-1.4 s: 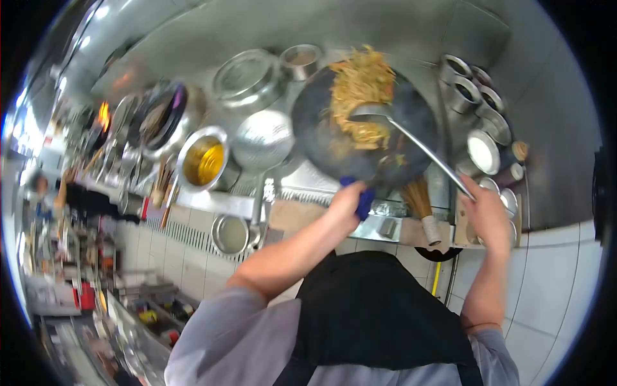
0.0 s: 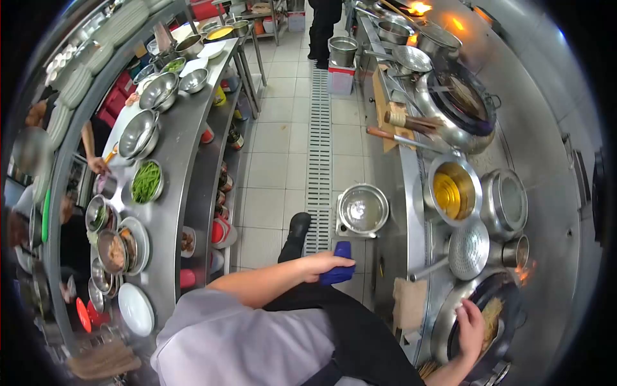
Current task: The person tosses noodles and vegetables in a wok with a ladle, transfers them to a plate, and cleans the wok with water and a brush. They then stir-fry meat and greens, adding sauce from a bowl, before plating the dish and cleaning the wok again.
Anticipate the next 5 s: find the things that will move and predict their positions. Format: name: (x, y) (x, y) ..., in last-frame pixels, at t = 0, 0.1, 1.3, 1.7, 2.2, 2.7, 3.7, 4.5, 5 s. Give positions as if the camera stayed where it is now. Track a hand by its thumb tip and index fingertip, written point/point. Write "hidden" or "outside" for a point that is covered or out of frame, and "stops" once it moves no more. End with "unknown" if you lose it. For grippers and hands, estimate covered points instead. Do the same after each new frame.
black wok: (494, 323) (494, 323) (494, 323) (494, 323) (494, 323) (488, 328) (477, 337) (480, 339) (496, 336)
long steel ladle with wooden grip: (494, 343) (494, 343) (494, 343) (494, 343) (483, 360) (489, 358) (485, 385) (481, 380) (476, 381)
blue cloth: (338, 265) (316, 233) (228, 230) (280, 197) (437, 333) (454, 348) (426, 362) (428, 347) (452, 353)
stir-fried noodles with vegetables: (492, 318) (492, 318) (492, 318) (492, 318) (492, 318) (486, 335) (495, 339) (498, 337) (486, 333)
left hand: (354, 262)/(354, 266) (329, 226)/(332, 231) (235, 227)/(231, 227) (287, 182)/(288, 197) (455, 320)/(444, 334) (471, 338)/(460, 347) (438, 360)/(436, 357) (437, 346)/(435, 345) (467, 348)/(456, 355)
right hand: (457, 313)/(459, 304) (391, 231)/(385, 226) (355, 144)/(357, 139) (373, 188)/(377, 182) (454, 381)/(466, 379) (469, 382)/(480, 375) outside outside outside

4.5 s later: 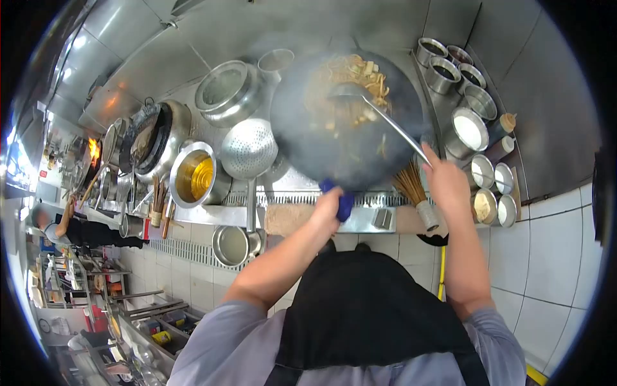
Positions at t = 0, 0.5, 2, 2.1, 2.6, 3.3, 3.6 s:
black wok: (347, 121) (337, 101) (337, 101) (337, 101) (345, 100) (341, 113) (343, 121)
long steel ladle with wooden grip: (389, 121) (392, 118) (331, 98) (344, 104) (353, 118) (377, 130) (381, 131)
blue cloth: (341, 201) (345, 175) (317, 186) (334, 169) (352, 160) (342, 179) (346, 201)
stir-fried noodles with vegetables: (349, 89) (340, 112) (340, 112) (340, 112) (347, 96) (339, 112) (340, 94)
left hand: (341, 190)/(343, 190) (339, 153)/(351, 165) (301, 166)/(327, 174) (318, 149)/(343, 159) (353, 149)/(354, 149) (343, 168)/(345, 168) (346, 189)/(349, 186)
right hand: (428, 169)/(427, 147) (435, 184)/(432, 174) (372, 155)/(369, 140) (381, 152)/(385, 133) (411, 166)/(400, 140) (437, 178)/(429, 153) (450, 184)/(438, 158)

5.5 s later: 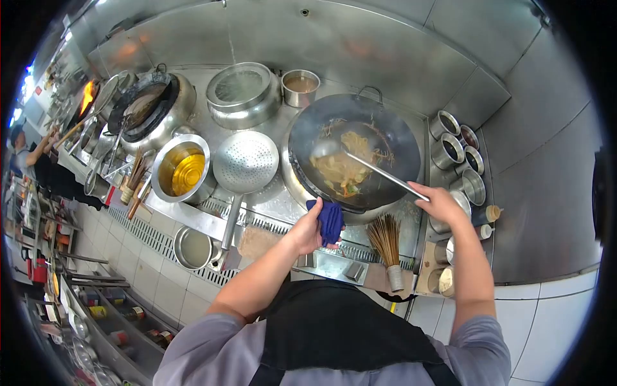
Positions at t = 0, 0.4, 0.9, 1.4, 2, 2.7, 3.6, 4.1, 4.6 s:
black wok: (356, 152) (357, 152) (357, 168) (359, 173) (351, 182) (376, 199) (247, 368) outside outside
long steel ladle with wooden grip: (371, 167) (417, 192) (399, 194) (393, 207) (402, 205) (391, 260) (309, 335) outside outside
blue cloth: (330, 221) (341, 211) (335, 237) (331, 232) (313, 255) (320, 251) (289, 383) outside outside
stir-fried noodles with vegetables: (343, 164) (354, 163) (358, 157) (347, 166) (353, 146) (362, 208) (247, 349) outside outside
left hand: (319, 198)/(342, 215) (346, 195)/(349, 201) (339, 230)/(338, 229) (336, 227)/(335, 229) (322, 243)/(323, 240) (328, 245)/(328, 241) (293, 376)/(294, 375) outside outside
right hand: (418, 198)/(411, 180) (443, 253)/(447, 233) (428, 248)/(430, 230) (428, 261)/(429, 242) (419, 275)/(426, 256) (402, 291)/(390, 282) (370, 331)/(354, 330) outside outside

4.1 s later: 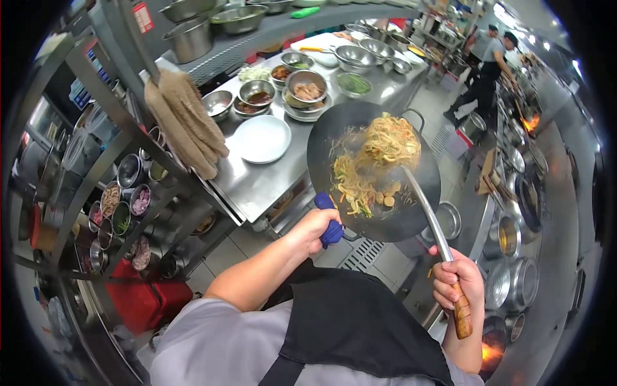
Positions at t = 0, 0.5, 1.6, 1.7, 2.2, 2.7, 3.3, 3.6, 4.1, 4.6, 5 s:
black wok: (373, 171) (338, 148) (346, 166) (353, 170) (347, 172) (347, 169) (375, 171) (397, 193) (413, 218) (408, 228) (395, 233)
long steel ladle with wooden grip: (424, 205) (370, 169) (275, 144) (277, 150) (279, 148) (322, 130) (398, 218) (418, 216) (430, 240) (429, 288) (400, 272)
blue cloth: (330, 222) (297, 206) (307, 223) (314, 225) (310, 226) (310, 218) (336, 219) (351, 240) (367, 260) (371, 269) (355, 268)
stir-fried noodles with vegetables: (382, 154) (342, 139) (263, 123) (263, 132) (263, 141) stops
left hand: (339, 218)/(341, 220) (305, 198)/(308, 198) (315, 215)/(319, 214) (321, 218)/(325, 216) (319, 218)/(322, 220) (318, 213)/(322, 214) (345, 216)/(346, 217) (360, 234)/(360, 235) (375, 255)/(374, 256) (378, 271)/(380, 263) (362, 270)/(363, 263)
right hand: (450, 264)/(436, 250) (406, 217)/(390, 208) (290, 173)/(291, 172) (290, 180)/(292, 182) (312, 191)/(312, 168) (349, 192)/(344, 176) (407, 273)/(406, 256) (418, 260)/(420, 246) (430, 286)/(439, 266) (438, 316)/(436, 316) (418, 313)/(404, 304)

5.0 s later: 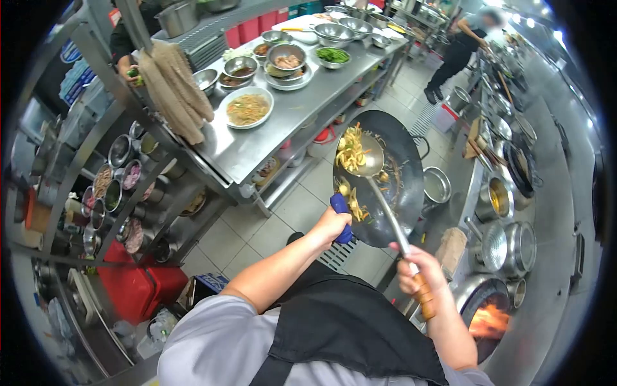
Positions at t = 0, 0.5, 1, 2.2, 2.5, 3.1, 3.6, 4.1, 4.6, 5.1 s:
black wok: (379, 179) (326, 141) (302, 132) (316, 121) (326, 128) (338, 151) (329, 143) (335, 150) (325, 142) (326, 141)
long steel ladle with wooden grip: (387, 209) (325, 135) (244, 112) (366, 153) (341, 175) (318, 170) (387, 193) (335, 162) (358, 198) (348, 159)
blue cloth: (342, 218) (283, 190) (260, 179) (272, 162) (287, 167) (301, 183) (283, 176) (299, 176) (284, 174) (283, 168)
left hand: (349, 219)/(350, 212) (293, 184)/(296, 185) (267, 173)/(272, 177) (281, 158)/(284, 159) (294, 166)/(297, 164) (303, 186)/(306, 180) (292, 176)/(293, 175) (302, 176)/(302, 172) (289, 176)/(294, 172) (288, 170)/(293, 167)
right hand: (411, 253)/(395, 245) (369, 180)/(348, 173) (256, 140)/(262, 131) (364, 218)/(379, 196) (341, 232)/(355, 214) (334, 211)/(323, 206) (390, 234)/(386, 233) (350, 214)/(336, 203) (358, 224)/(357, 221) (356, 224)/(343, 204)

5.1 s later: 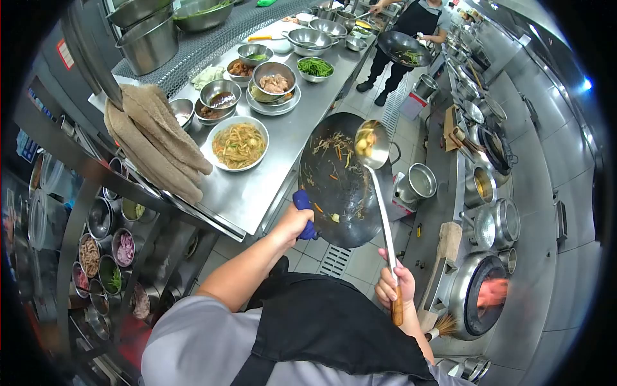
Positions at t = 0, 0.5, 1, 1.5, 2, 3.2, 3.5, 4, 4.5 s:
black wok: (345, 179) (354, 177) (350, 171) (334, 186) (316, 194) (387, 201) (469, 249) (494, 292) (495, 285)
long steel ladle with wooden grip: (382, 206) (390, 197) (402, 240) (370, 208) (270, 163) (448, 223) (461, 300) (501, 323) (522, 265)
blue cloth: (305, 214) (316, 214) (303, 210) (291, 212) (274, 237) (350, 233) (436, 260) (482, 286) (464, 263)
left hand: (312, 217)/(314, 211) (319, 217)/(313, 202) (311, 216)/(312, 204) (297, 217)/(299, 200) (282, 239)/(283, 230) (359, 236)/(358, 232) (444, 262)/(441, 260) (486, 288)/(483, 289) (465, 267)/(463, 262)
right hand: (401, 266)/(385, 249) (407, 229)/(393, 225) (421, 272)/(411, 266) (420, 267)/(394, 253) (309, 209)/(305, 182) (429, 297)/(428, 292) (432, 333)/(430, 340) (467, 344)/(469, 344) (519, 283)/(518, 286)

